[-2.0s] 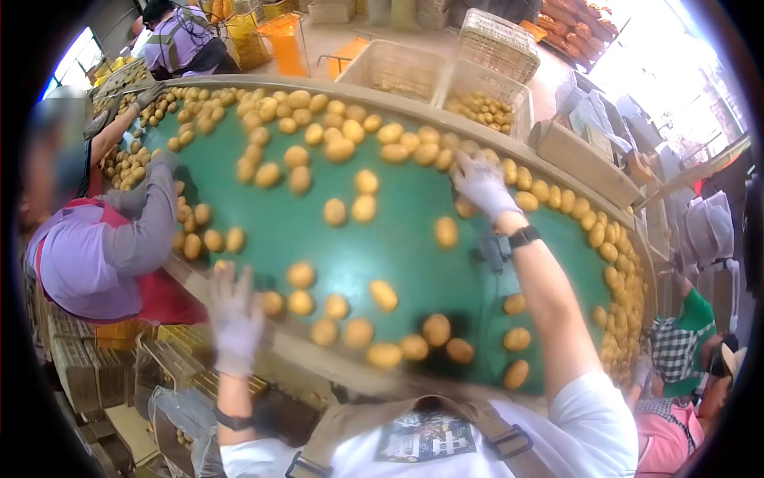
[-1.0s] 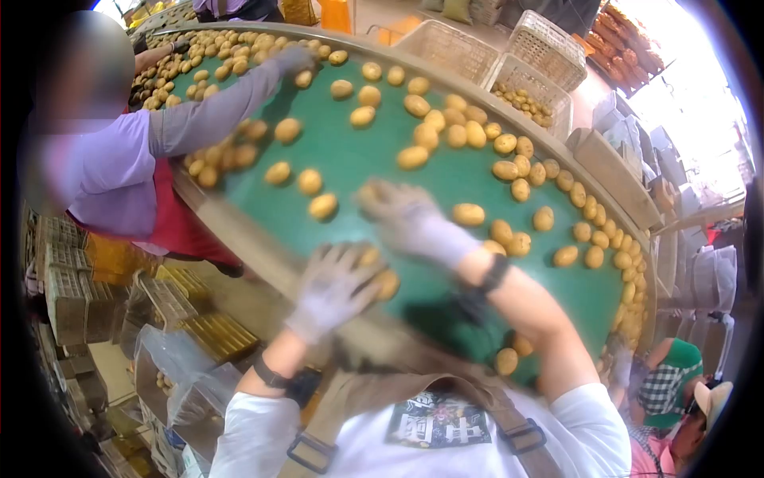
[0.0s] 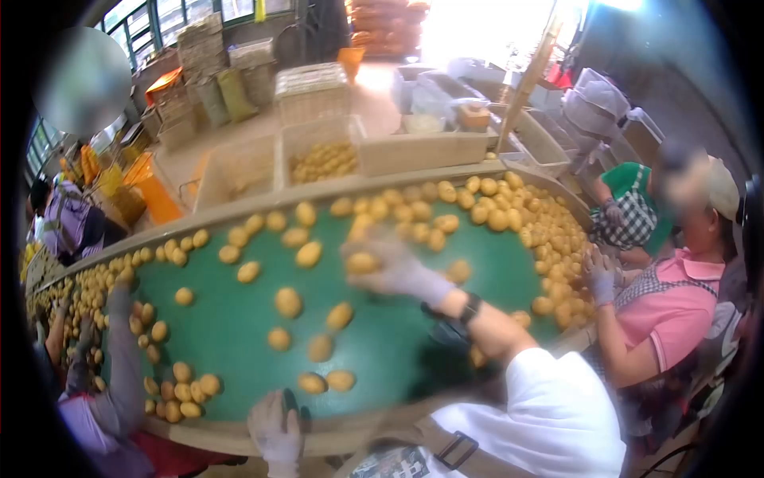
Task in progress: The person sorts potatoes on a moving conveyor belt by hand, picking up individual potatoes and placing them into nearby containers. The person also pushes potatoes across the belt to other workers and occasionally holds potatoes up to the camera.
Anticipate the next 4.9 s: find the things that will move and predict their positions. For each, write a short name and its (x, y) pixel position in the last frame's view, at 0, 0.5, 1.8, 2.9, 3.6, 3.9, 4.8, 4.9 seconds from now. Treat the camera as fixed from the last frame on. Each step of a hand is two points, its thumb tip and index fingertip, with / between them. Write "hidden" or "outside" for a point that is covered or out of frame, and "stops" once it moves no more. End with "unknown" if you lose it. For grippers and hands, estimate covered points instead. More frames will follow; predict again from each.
left hand: (294, 414)/(280, 393) (304, 410)/(290, 392) (195, 425)/(184, 410) (153, 424)/(147, 416) (144, 408)/(141, 400) (175, 417)/(171, 410) (194, 429)/(190, 420) (193, 430)/(189, 420)
right hand: (360, 277)/(350, 250) (509, 173)/(516, 161) (326, 388)/(296, 364) (171, 308)/(163, 283) (137, 303)/(137, 282) (144, 245)/(144, 220) (228, 261)/(212, 248) (230, 265)/(216, 253)

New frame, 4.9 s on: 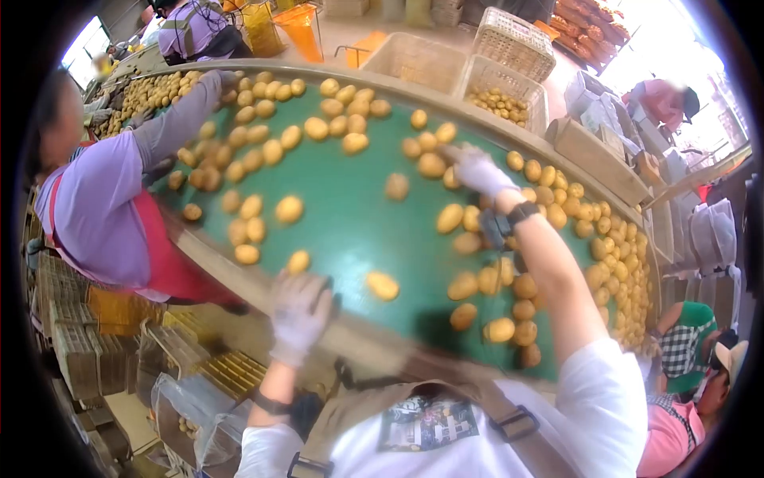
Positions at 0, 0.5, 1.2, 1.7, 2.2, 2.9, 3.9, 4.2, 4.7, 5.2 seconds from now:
brownish yellow potato: hidden (543, 228) (557, 303) hidden hidden hidden hidden hidden hidden hidden
yellow potato: hidden hidden hidden hidden hidden hidden (586, 209) (618, 226) hidden hidden
left hand: (324, 293)/(325, 282) (339, 301)/(338, 289) (452, 338)/(472, 322) (433, 313)/(443, 291) (286, 315)/(272, 297) (460, 352)/(481, 332) (355, 259)/(356, 220) (351, 278)/(347, 240) (375, 297)/(370, 263) (415, 296)/(420, 257)
right hand: (459, 172)/(446, 153) (534, 244)/(535, 217) (569, 302)/(562, 284) (678, 270)/(684, 259) (634, 301)/(637, 297) (491, 198)/(501, 178) (588, 210)/(592, 197) (610, 230)/(615, 226) (585, 245)/(587, 236) (703, 243)/(712, 248)

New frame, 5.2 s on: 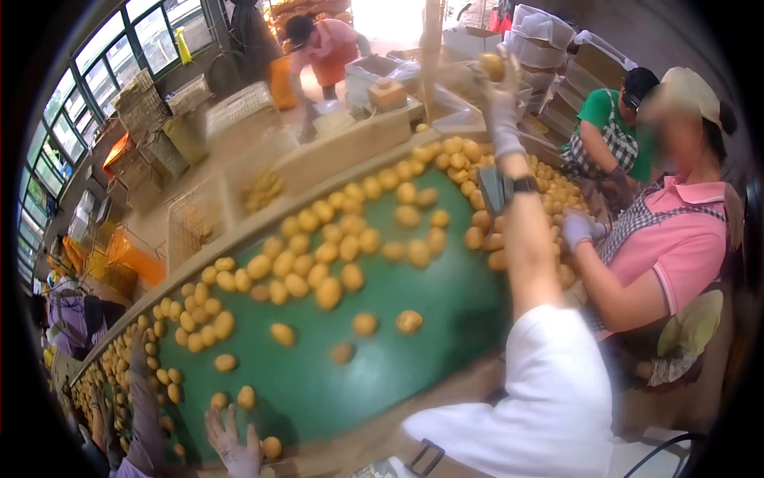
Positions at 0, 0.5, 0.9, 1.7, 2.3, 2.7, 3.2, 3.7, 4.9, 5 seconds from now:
small yellow potato: hidden hidden hidden hidden hidden hidden (158, 412) (187, 475) outside hidden
left hand: (250, 430)/(232, 406) (285, 422)/(266, 398) (360, 391)/(355, 364) (200, 427)/(188, 415) (236, 457)/(230, 447) (223, 474)/(206, 458) (191, 442)/(170, 420) (187, 470)/(177, 452) outside outside
right hand: (471, 83)/(497, 67) (374, 236)/(374, 221) (346, 223)/(343, 209) (298, 275)/(289, 262) (278, 376)/(271, 364) (207, 364)/(203, 362) (164, 421)/(153, 408) (157, 348)/(160, 327) (151, 428)/(151, 414) (163, 401)/(160, 381)

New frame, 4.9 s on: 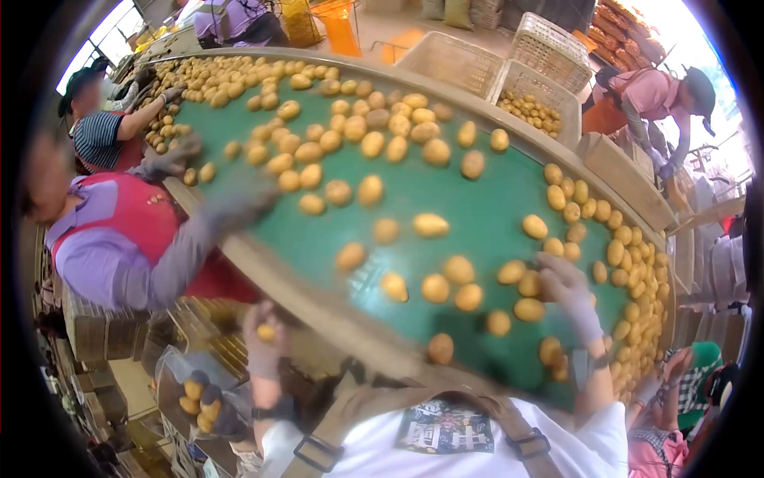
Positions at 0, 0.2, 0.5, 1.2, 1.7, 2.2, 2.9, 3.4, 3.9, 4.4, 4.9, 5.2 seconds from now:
handful of yellow potatoes: hidden hidden hidden hidden hidden hidden hidden (245, 193) (199, 196) (175, 224) (204, 272) hidden
left hand: (256, 307)/(268, 304) (268, 297)/(277, 294) (233, 284)/(233, 276) (304, 297)/(316, 271) (261, 231)/(272, 226) (261, 229)/(275, 203) (230, 187)/(239, 168) (234, 154)/(266, 155) (189, 174)/(214, 167) (164, 235)/(194, 194) (187, 273)/(199, 266) (156, 240)/(159, 231)
right hand: (542, 278)/(537, 258) (588, 279)/(591, 260) (558, 288)/(572, 267) (630, 283)/(637, 273) (328, 143)/(350, 118) (463, 133)/(470, 125) (396, 124)/(399, 105) (371, 96)/(382, 86) (380, 99)/(389, 91) (182, 223)/(185, 182) (277, 217)/(304, 176) (536, 306)/(566, 277)

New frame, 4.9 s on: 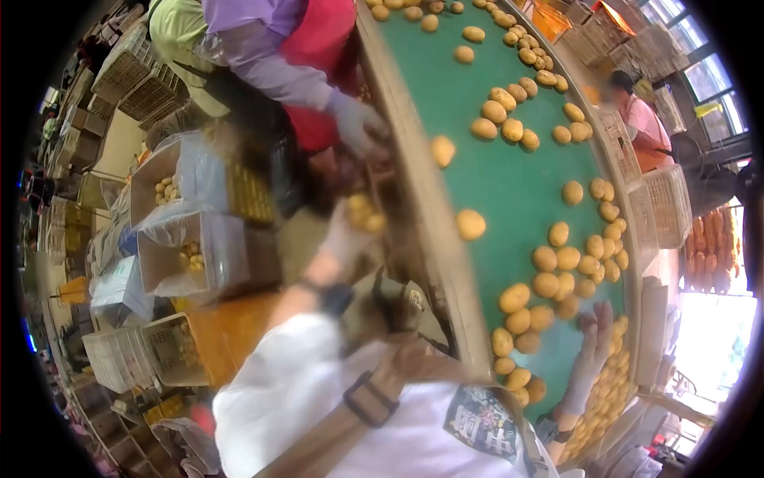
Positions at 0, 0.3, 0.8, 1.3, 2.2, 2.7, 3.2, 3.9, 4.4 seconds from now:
oblong yellow potato: hidden hidden hidden hidden hidden hidden hidden (589, 414) (683, 444)
left hand: (344, 201)/(358, 200) (360, 154)/(363, 143) (529, 286)/(556, 292) (525, 336)/(536, 346) (427, 74)/(438, 58) (543, 250)/(565, 250) (534, 282)/(557, 282) (539, 315)/(563, 317) (531, 264)/(552, 259)
right hand: (593, 326)/(605, 306) (606, 409)/(617, 404) (612, 355)/(614, 354) (607, 375)/(613, 379) (609, 368)/(613, 372) (614, 354)/(622, 353) (596, 366)/(596, 363) (591, 412)/(587, 412) unknown

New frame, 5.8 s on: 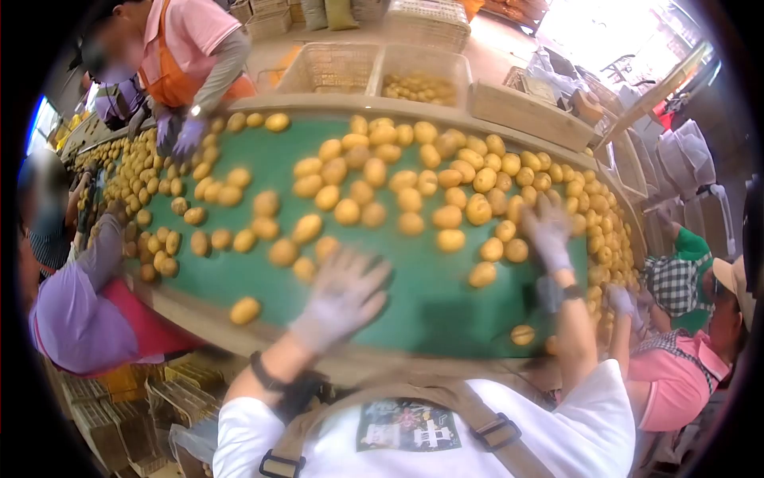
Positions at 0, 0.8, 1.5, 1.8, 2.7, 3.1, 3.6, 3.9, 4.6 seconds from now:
small round yellow potato: hidden hidden (267, 356) (275, 363) (249, 344) hidden hidden hidden hidden
left hand: (369, 294)/(376, 270) (347, 326)/(360, 309) (256, 340)/(273, 337) (266, 352)/(268, 322) (232, 339)/(237, 328) (227, 315)/(220, 295) (315, 316)/(319, 306) (222, 279)/(216, 262) (353, 308)/(363, 292)
right hand: (523, 215)/(545, 197) (456, 203)/(452, 184) (445, 235)/(440, 198) (363, 155)/(358, 140) (454, 261)/(450, 236) (550, 247)/(563, 229) (410, 271)/(407, 246) (380, 241)/(365, 224) (416, 179)/(415, 178)

